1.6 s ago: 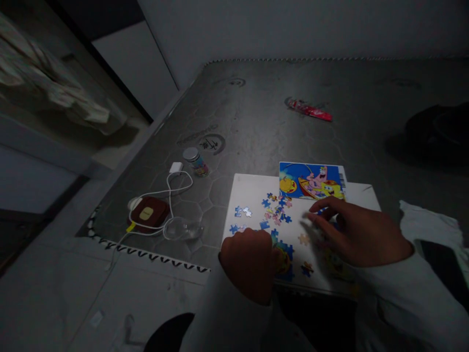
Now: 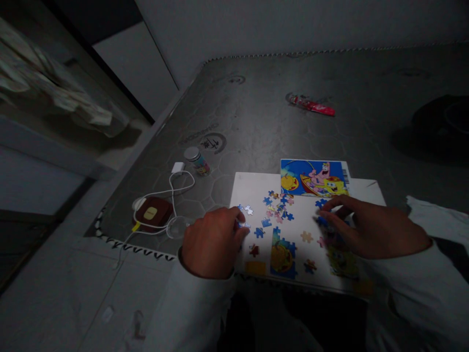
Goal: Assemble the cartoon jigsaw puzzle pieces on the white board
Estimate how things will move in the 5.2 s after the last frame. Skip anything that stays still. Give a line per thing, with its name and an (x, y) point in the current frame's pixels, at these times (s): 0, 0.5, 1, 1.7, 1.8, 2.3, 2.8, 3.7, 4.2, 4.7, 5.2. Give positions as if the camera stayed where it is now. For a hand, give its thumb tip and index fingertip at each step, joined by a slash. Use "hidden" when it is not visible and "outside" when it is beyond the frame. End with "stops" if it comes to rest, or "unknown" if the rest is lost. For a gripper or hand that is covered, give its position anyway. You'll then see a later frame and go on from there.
peach and multicolored puzzle piece: (307, 237) (307, 237) (307, 237) (307, 237) (307, 237) (307, 237) (307, 237) (306, 225) stops
left hand: (243, 229)/(242, 224) (257, 220)/(256, 216) (263, 219)/(261, 213) (250, 218)/(247, 213) (249, 219)/(247, 215) (259, 232)/(259, 233) (270, 256)/(273, 231) (261, 241)/(258, 236) (243, 231)/(244, 225) (220, 225)/(228, 216) (220, 223)/(235, 217)
right hand: (324, 213)/(323, 212) (330, 208)/(331, 208) (356, 203)/(362, 208) (388, 203)/(397, 211) (389, 203)/(396, 211) (380, 206)/(388, 212) (326, 227)/(330, 223) (319, 236)/(313, 230) (316, 234)/(310, 227) (317, 232)/(314, 226) (314, 230)/(308, 221)

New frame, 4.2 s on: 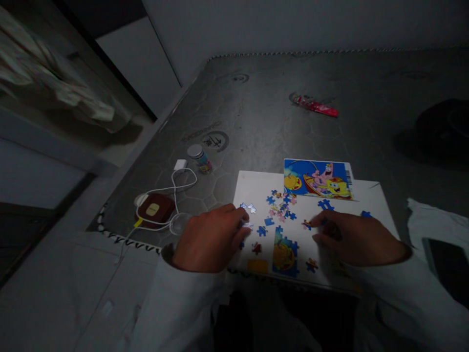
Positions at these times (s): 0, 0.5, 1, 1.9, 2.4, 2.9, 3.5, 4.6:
left hand: (246, 229)/(246, 224) (223, 222)/(230, 214) (223, 221)/(237, 215) (231, 221)/(240, 215) (235, 219)/(242, 216) (236, 218)/(241, 216) (237, 214)/(238, 215) (237, 219)/(240, 217)
right hand: (317, 234)/(311, 226) (318, 232)/(315, 226) (315, 230)/(309, 221) (315, 229)/(313, 223) (321, 224)/(321, 221) (345, 219)/(344, 218) (366, 218)/(365, 220) (346, 224)/(329, 191)

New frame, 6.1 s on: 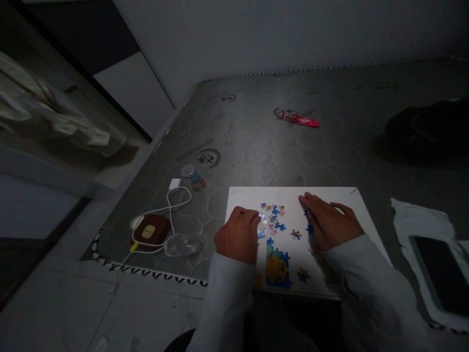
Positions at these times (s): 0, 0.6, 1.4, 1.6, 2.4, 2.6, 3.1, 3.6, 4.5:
cartoon reference picture card: hidden hidden hidden (291, 183) (303, 193) (302, 189) (302, 186) (301, 187) (300, 190)
left hand: (257, 218)/(257, 215) (259, 220)/(258, 221) (247, 220)/(248, 220) (240, 219)/(241, 219) (233, 219)/(234, 220) (232, 218)/(233, 220) (240, 221)/(240, 221) stops
right hand: (312, 213)/(298, 197) (346, 226)/(324, 203) (288, 185)/(289, 180) (294, 180)/(294, 176) (312, 208)/(297, 199) (310, 204)/(296, 195) (308, 203)/(294, 194) (305, 208)/(291, 198) (308, 209)/(292, 200)

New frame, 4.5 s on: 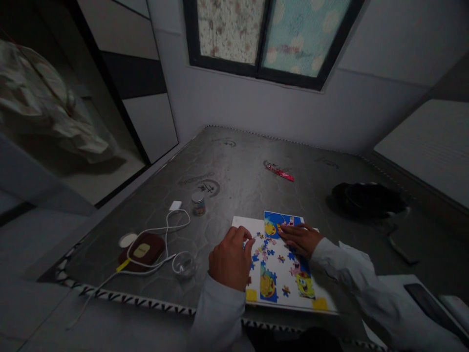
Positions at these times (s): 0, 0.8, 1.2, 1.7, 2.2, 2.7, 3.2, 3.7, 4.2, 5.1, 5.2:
blue patterned puzzle piece: hidden (272, 254) (263, 265) stops
left hand: (249, 241)/(249, 242) (267, 250)/(273, 250) (264, 271)/(262, 265) (266, 279)/(259, 280) (266, 276)/(261, 279) (265, 276)/(260, 280) (264, 273)/(259, 279) (263, 270)/(259, 279) (264, 273)/(259, 277) (247, 270)/(243, 274) (234, 263)/(231, 267)
right hand: (289, 241)/(278, 234) (276, 254)/(274, 251) (281, 257)/(275, 255) (275, 263)/(271, 262) (273, 262)/(270, 265) (273, 263)/(268, 266) (272, 265)/(267, 266) (270, 265)/(269, 269) (270, 265)/(268, 270) (274, 265)/(271, 270) (276, 264)/(273, 271)

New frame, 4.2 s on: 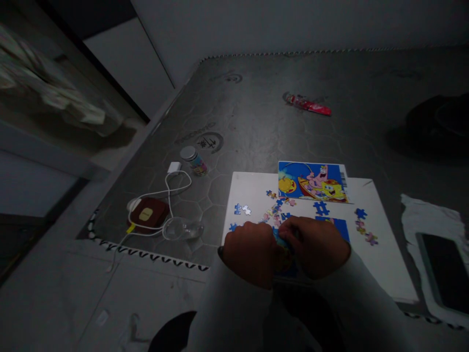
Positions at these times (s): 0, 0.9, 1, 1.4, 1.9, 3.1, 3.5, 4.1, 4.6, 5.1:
left hand: (274, 243)/(268, 246) (249, 239)/(245, 243) (231, 231)/(228, 234) (227, 228)/(225, 232) (235, 226)/(232, 230) (286, 255)/(277, 254) (280, 255)/(271, 252) (274, 245)/(271, 250) (275, 245)/(273, 249) (281, 255)/(274, 251)
right hand: (285, 230)/(282, 236) (291, 231)/(286, 237) (293, 230)/(289, 238) (287, 228)/(284, 230) (272, 232)/(275, 237) (293, 241)/(284, 246) (292, 239)/(282, 245) (288, 237)/(282, 245) (294, 241)/(287, 245) (300, 236)/(298, 246)

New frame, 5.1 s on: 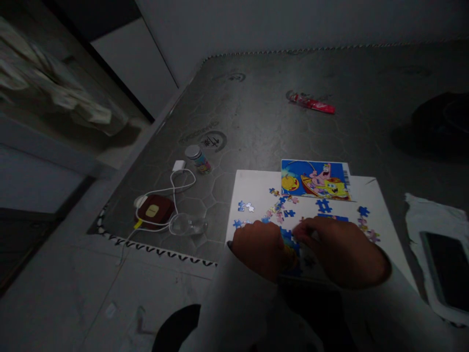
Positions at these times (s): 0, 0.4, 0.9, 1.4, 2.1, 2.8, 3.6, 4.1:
left hand: (283, 250)/(277, 247) (280, 245)/(276, 245) (284, 252)/(276, 249) (235, 204)/(237, 197) (231, 211)/(231, 202) (234, 206)/(240, 201) (255, 219)/(253, 216) (234, 231)/(234, 224)
right hand: (302, 232)/(299, 243) (300, 232)/(296, 239) (303, 239)/(296, 248) (303, 226)/(298, 234) (304, 223)/(300, 227) (302, 225)/(298, 230) (304, 225)/(302, 228) (307, 226)/(303, 227)

